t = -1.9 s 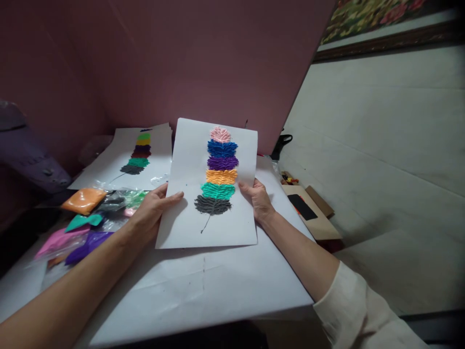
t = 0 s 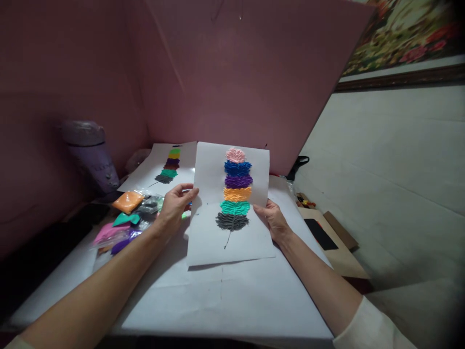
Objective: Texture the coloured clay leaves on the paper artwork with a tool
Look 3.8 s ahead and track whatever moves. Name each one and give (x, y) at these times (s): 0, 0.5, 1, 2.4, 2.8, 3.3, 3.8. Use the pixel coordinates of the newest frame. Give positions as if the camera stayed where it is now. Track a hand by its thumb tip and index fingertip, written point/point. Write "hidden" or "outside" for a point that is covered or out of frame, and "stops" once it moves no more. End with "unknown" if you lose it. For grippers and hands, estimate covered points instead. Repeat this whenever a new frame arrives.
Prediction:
white sheet with pink-tipped clay leaf: (232, 202) (235, 204) (280, 284) stops
white sheet with lime-tipped clay leaf: (166, 170) (166, 170) (166, 170) (223, 184) (227, 211) (235, 217) (235, 219)
left hand: (201, 191)/(195, 189) (188, 185)/(187, 196) (204, 200)/(202, 213) (181, 178)/(197, 186) (202, 205)/(210, 203) (211, 208)/(213, 217) (212, 210)/(217, 215)

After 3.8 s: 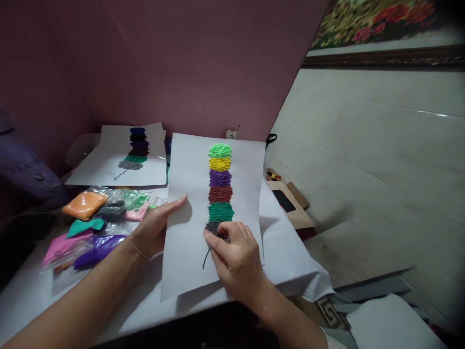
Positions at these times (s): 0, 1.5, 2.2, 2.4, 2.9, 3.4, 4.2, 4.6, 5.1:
left hand: (190, 202)/(197, 206) (197, 208)/(203, 212) (199, 207)/(204, 215) (199, 207)/(205, 212) (200, 207)/(206, 212) (202, 208)/(206, 213) (201, 208)/(206, 213) (201, 208)/(207, 211) (197, 203)/(203, 208)
right hand: (215, 243)/(204, 234) (212, 242)/(213, 244) (215, 239)/(216, 246) (218, 239)/(217, 246) (214, 240)/(215, 246) (214, 241)/(215, 246) (216, 242)/(216, 244) (218, 240)/(216, 246) (218, 244)/(206, 238)

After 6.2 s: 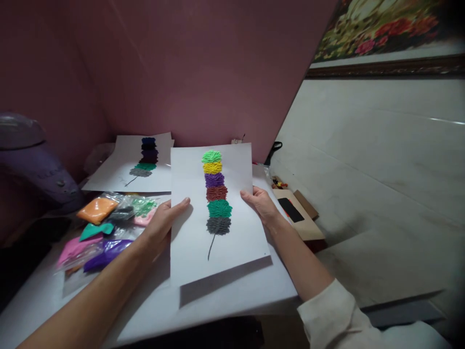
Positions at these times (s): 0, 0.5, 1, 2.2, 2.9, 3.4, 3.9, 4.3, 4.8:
white sheet with lime-tipped clay leaf: (217, 209) (216, 213) (298, 174) (286, 182) (281, 184) (259, 190) (239, 195) (252, 195) (259, 214)
white sheet with blue-tipped clay leaf: (139, 162) (139, 162) (139, 162) (139, 162) (139, 162) (142, 156) (127, 101) (214, 183) (221, 195)
left hand: (194, 202)/(192, 205) (194, 203)/(189, 202) (185, 196)/(176, 203) (190, 203)/(183, 205) (169, 178)/(167, 177) (161, 166)/(155, 167) (101, 73)/(103, 75) (230, 221)/(235, 225) (240, 238)/(243, 235)
right hand: (241, 193)/(240, 191) (241, 199)/(239, 192) (281, 182)/(279, 181) (271, 191)/(270, 191) (267, 192)/(269, 194) unknown

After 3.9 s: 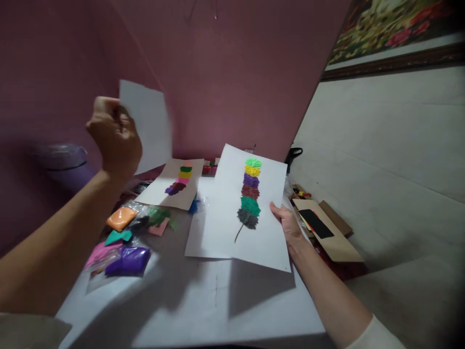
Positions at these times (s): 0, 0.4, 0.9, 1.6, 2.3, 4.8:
white sheet with lime-tipped clay leaf: (250, 207) (263, 208) (270, 229) (269, 253) (274, 217) (207, 185)
white sheet with blue-tipped clay leaf: (147, 126) (221, 196) (230, 208) (235, 208) (233, 206) (256, 148)
left hand: (126, 108)/(128, 109) (236, 237)/(242, 241) (247, 256)/(251, 253) (238, 226)/(238, 215) (207, 198)/(208, 196) (171, 199)/(174, 187)
right hand: (269, 203)/(267, 200) (259, 207)/(255, 205) (263, 204)/(255, 206) (256, 216)/(257, 205) (266, 204)/(262, 199) (175, 220)/(175, 194)

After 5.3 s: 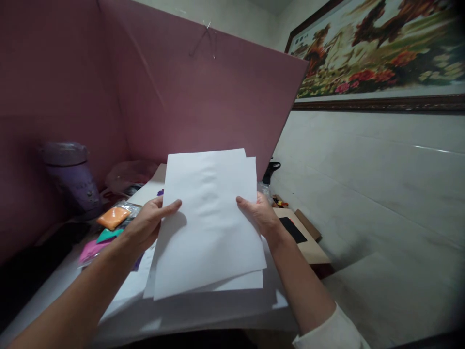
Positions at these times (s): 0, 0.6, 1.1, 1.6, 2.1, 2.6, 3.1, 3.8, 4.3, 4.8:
white sheet with lime-tipped clay leaf: (210, 221) (206, 225) (210, 227) (219, 212) (221, 211) (223, 210) (224, 210) (228, 204) (240, 182) (237, 174)
white sheet with blue-tipped clay leaf: (243, 281) (236, 274) (234, 281) (232, 269) (233, 266) (233, 263) (233, 264) (215, 243) hidden hidden
cream sheet with multicoloured clay leaf: (153, 187) (153, 187) (153, 187) (153, 187) (173, 184) (175, 182) (173, 174) (206, 135) (219, 192) (229, 201)
left hand: (187, 203)/(185, 200) (194, 202)/(192, 199) (198, 216)/(195, 211) (181, 193)/(177, 189) (153, 180)/(149, 179) (167, 189)/(152, 187) (161, 173)/(156, 175) (179, 156)/(186, 139) (229, 213)/(236, 203) (204, 201)/(199, 197)
right hand: (237, 197)/(234, 191) (226, 210)/(223, 203) (228, 214)/(227, 207) (236, 210)/(236, 203) (237, 210)/(238, 200) (239, 208)/(239, 200) (239, 208)/(239, 200) (241, 204)/(241, 198) (238, 208)/(237, 204) (240, 202)/(236, 201)

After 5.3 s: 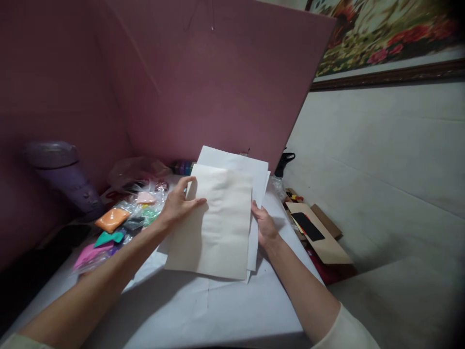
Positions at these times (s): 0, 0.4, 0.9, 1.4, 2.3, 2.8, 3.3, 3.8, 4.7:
white sheet with lime-tipped clay leaf: (246, 169) (252, 178) (255, 190) (242, 193) (228, 203) (222, 209) (223, 214) (224, 202) (154, 175)
white sheet with blue-tipped clay leaf: hidden hidden (238, 244) (238, 252) (236, 272) (228, 282) (235, 280) (236, 272) hidden
cream sheet with multicoloured clay leaf: (214, 222) (221, 223) (168, 167) (190, 169) (195, 153) (189, 156) (188, 165) (191, 153) hidden
left hand: (205, 198)/(194, 177) (210, 196)/(202, 173) (155, 154)/(146, 142) (201, 152)/(198, 140) (209, 201)/(208, 182) (202, 204)/(200, 186) (205, 210)/(201, 194) (205, 204)/(203, 188) (149, 167)/(133, 164)
right hand: (249, 201)/(245, 199) (252, 201)/(251, 200) (276, 191)/(275, 191) (268, 196)/(264, 194) (254, 200)/(255, 189) (244, 208)/(249, 194) (243, 207)/(247, 198) (244, 208)/(247, 196) (248, 203)/(247, 207)

